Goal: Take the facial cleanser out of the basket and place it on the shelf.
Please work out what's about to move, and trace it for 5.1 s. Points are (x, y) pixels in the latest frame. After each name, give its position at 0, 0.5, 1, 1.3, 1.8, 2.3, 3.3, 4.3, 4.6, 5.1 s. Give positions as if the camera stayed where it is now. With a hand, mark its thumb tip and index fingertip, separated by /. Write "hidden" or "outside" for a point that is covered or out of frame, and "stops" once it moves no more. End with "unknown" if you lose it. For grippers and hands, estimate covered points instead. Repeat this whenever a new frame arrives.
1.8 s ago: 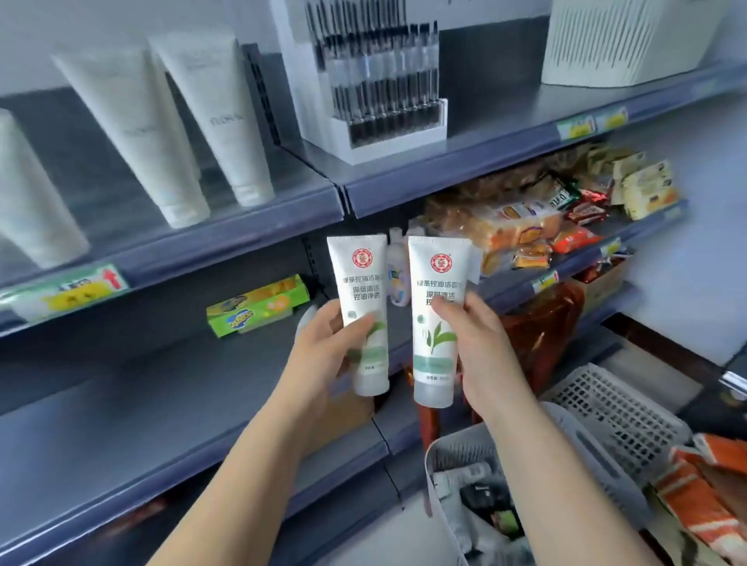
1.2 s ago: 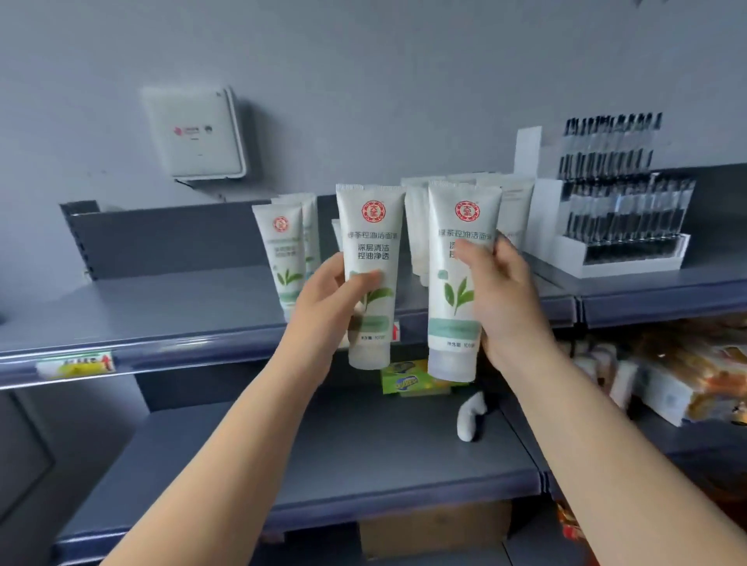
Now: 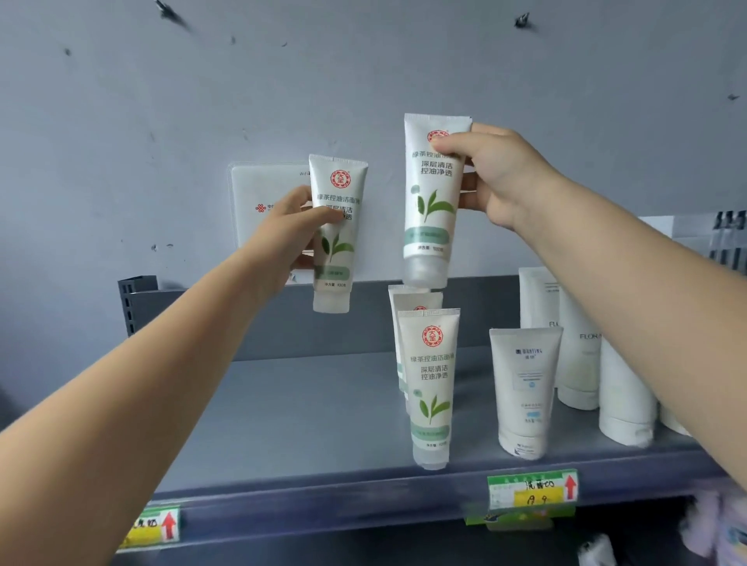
white green-tea cleanser tube with leaf print: (335, 233) (340, 254) (344, 279) (347, 291) (352, 308) (351, 327) (344, 383) (338, 377) (338, 377) hidden
white green-tea cleanser tube with leaf print: (432, 198) (430, 205) (414, 271) (403, 277) (400, 282) (402, 282) (407, 283) (407, 283) hidden hidden
left hand: (341, 213)/(340, 204) (349, 228)/(345, 209) (351, 261)/(349, 243) (352, 275)/(352, 257) (359, 291)/(358, 278) (359, 308)/(356, 292) (354, 363)/(352, 341) (511, 389)/(503, 329) outside/(733, 424) outside
right hand: (429, 143)/(433, 138) (425, 178)/(429, 164) (413, 255)/(415, 242) (407, 280)/(410, 269) (414, 295)/(410, 284) (414, 287)/(408, 282) (458, 224)/(451, 227) (610, 379)/(591, 358) outside outside

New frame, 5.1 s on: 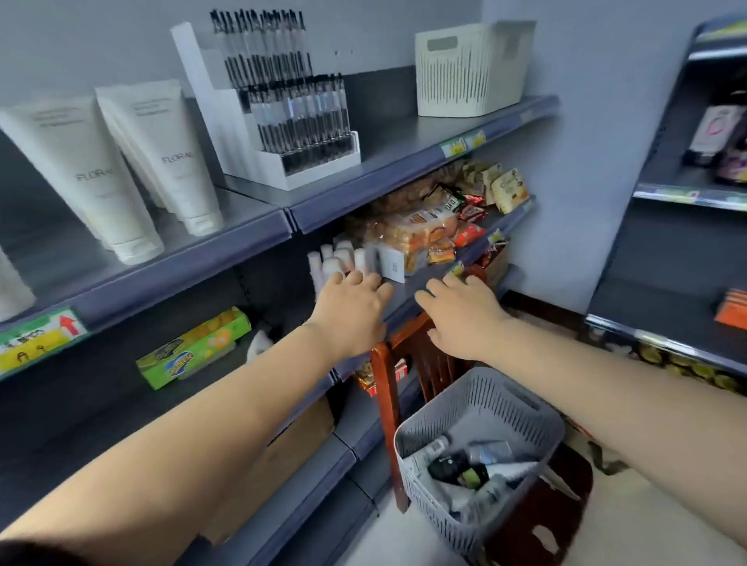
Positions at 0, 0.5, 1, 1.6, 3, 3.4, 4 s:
Nivea Men cleanser tube: (490, 452) (490, 452) (490, 452) (495, 448) (485, 438) (488, 404) (460, 298)
white Manting cleanser tube: (511, 471) (511, 471) (511, 471) (506, 481) (509, 449) (511, 420) (504, 297)
left hand: (388, 315)/(388, 281) (446, 371)/(457, 354) (457, 422)/(461, 416) (486, 458)/(485, 450) (485, 438)/(487, 443) (496, 408)/(493, 413) (462, 292)/(467, 306)
right hand: (423, 322)/(416, 287) (487, 384)/(490, 366) (490, 434)/(502, 427) (502, 454)/(507, 457) (506, 446)/(509, 449) (517, 408)/(514, 409) (500, 271)/(494, 277)

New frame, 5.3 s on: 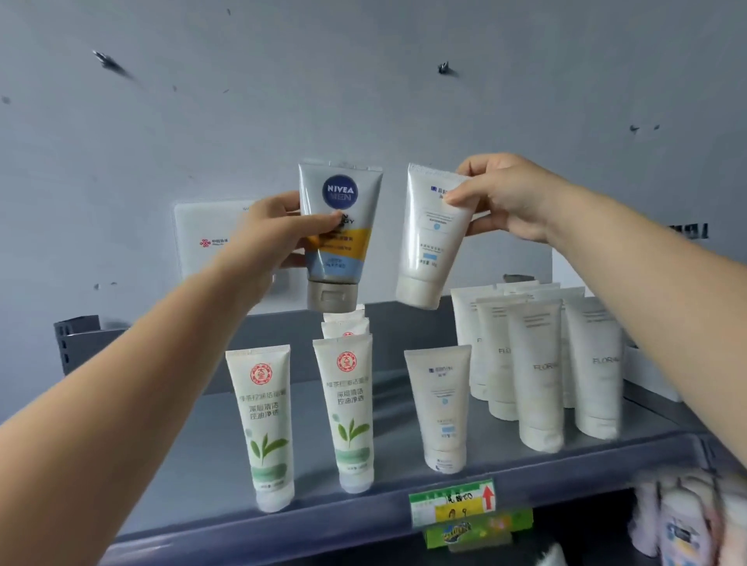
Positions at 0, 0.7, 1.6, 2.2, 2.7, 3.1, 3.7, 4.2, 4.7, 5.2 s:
Nivea Men cleanser tube: (337, 236) (307, 258) (281, 253) (36, 329) (45, 445) (53, 461) (33, 471) (69, 516) hidden hidden
white Manting cleanser tube: (434, 237) (424, 332) (416, 353) (416, 353) (416, 353) (416, 353) (416, 353) (416, 353) (416, 353) hidden
left hand: (343, 217)/(343, 211) (303, 249)/(302, 236) (272, 243)/(270, 225) (106, 307)/(112, 287) (98, 421)/(118, 398) (107, 437)/(127, 412) (103, 384)/(114, 366) (256, 282)/(259, 245) (642, 376)/(624, 326) outside
right hand: (444, 202)/(456, 189) (421, 312)/(414, 305) (350, 246)/(355, 241) (120, 272)/(119, 266) (113, 386)/(109, 382) (122, 401)/(114, 400) (116, 374)/(139, 366) (302, 273)/(307, 258) (728, 362)/(722, 329) outside

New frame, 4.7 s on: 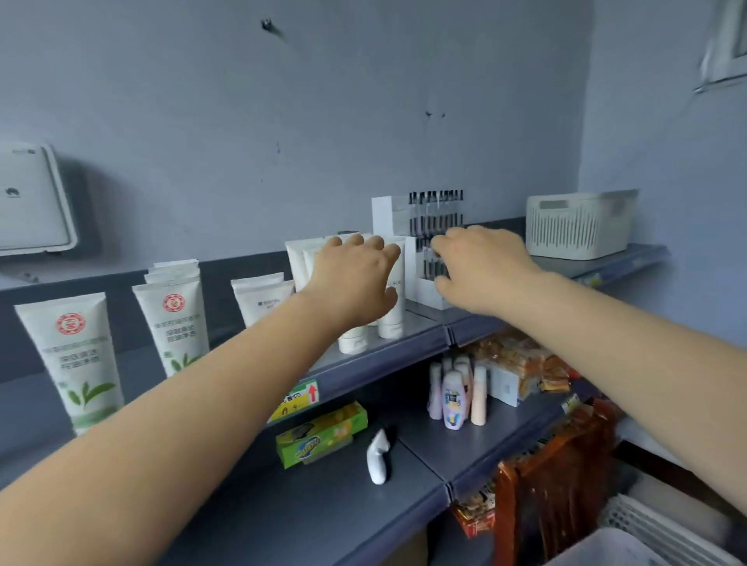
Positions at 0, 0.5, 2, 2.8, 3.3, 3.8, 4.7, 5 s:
white cleanser tube with seaweed print: hidden hidden outside outside outside (649, 491) (425, 333) (275, 253)
white Manting cleanser tube: hidden hidden outside outside outside (612, 488) (363, 352) (146, 276)
left hand: (395, 279)/(390, 251) (533, 322)/(528, 297) outside outside outside (598, 468)/(597, 470) (338, 297)/(338, 304) (147, 207)/(132, 210)
right hand: (433, 264)/(434, 246) (563, 319)/(569, 303) outside outside outside (646, 459)/(640, 460) (387, 273)/(389, 276) (259, 183)/(265, 193)

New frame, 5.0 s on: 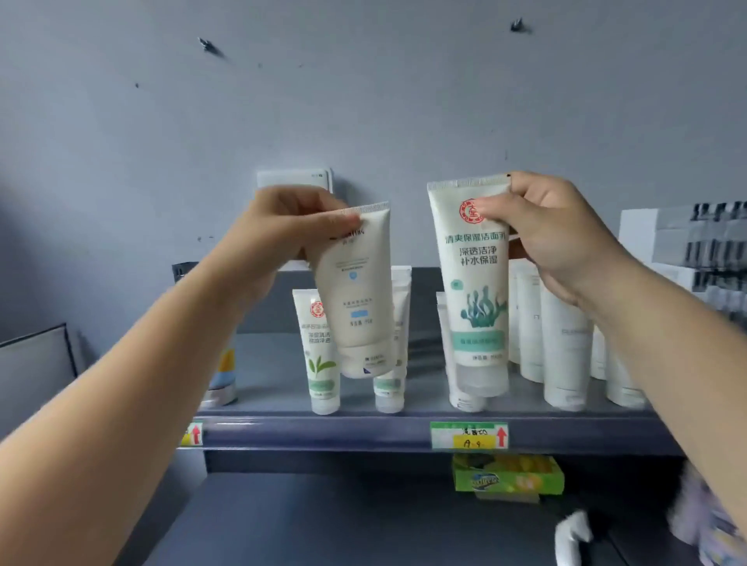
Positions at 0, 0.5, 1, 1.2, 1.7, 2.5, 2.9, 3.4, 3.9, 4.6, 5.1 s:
white cleanser tube with seaweed print: (475, 284) (311, 193) (313, 276) (320, 283) (319, 286) (342, 311) stops
white Manting cleanser tube: (356, 291) (206, 229) (237, 240) (247, 242) (255, 254) (231, 243) (146, 241) (158, 231) (323, 204) (442, 227) (446, 274)
left hand: (368, 226)/(357, 230) (222, 174)/(216, 180) (253, 198)/(247, 199) (259, 203)/(256, 203) (267, 217)/(264, 219) (243, 202)/(240, 205) (171, 198)/(173, 198) (178, 197)/(183, 199) (332, 159)/(330, 159) (429, 195)/(428, 197) (441, 253)/(441, 254)
right hand: (472, 201)/(477, 213) (327, 144)/(332, 145) (331, 256)/(331, 252) (337, 279)/(339, 269) (337, 293)/(342, 282) (280, 235)/(284, 232) (175, 206)/(180, 204) (205, 195)/(198, 190) (355, 163)/(354, 159) (455, 197)/(459, 194) (459, 259)/(464, 253)

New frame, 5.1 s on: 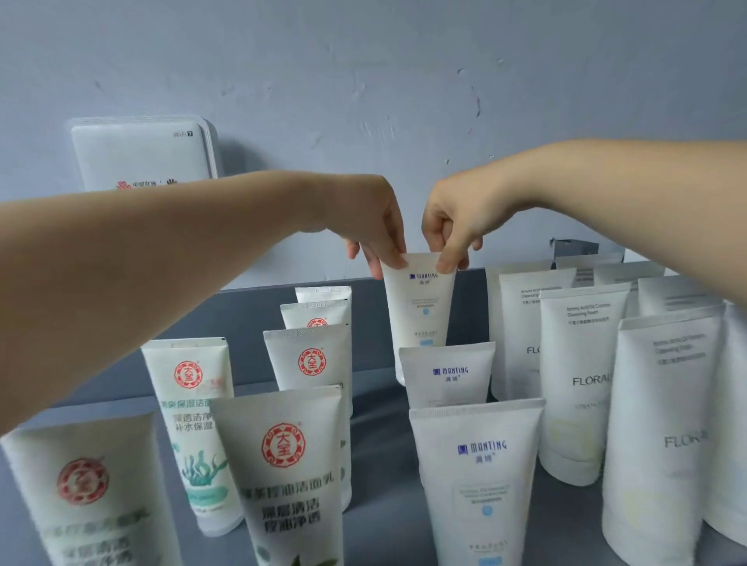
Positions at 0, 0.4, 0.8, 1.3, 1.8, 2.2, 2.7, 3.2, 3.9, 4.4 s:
white Manting cleanser tube: (420, 313) (422, 332) (427, 336) (437, 335) hidden hidden hidden hidden hidden hidden
left hand: (405, 266)/(404, 267) (405, 320)/(404, 318) (413, 331)/(408, 329) (439, 203)/(427, 209) outside outside outside outside outside outside
right hand: (435, 274)/(444, 266) (441, 322)/(448, 313) (445, 330)/(452, 320) (488, 203)/(516, 198) outside unknown

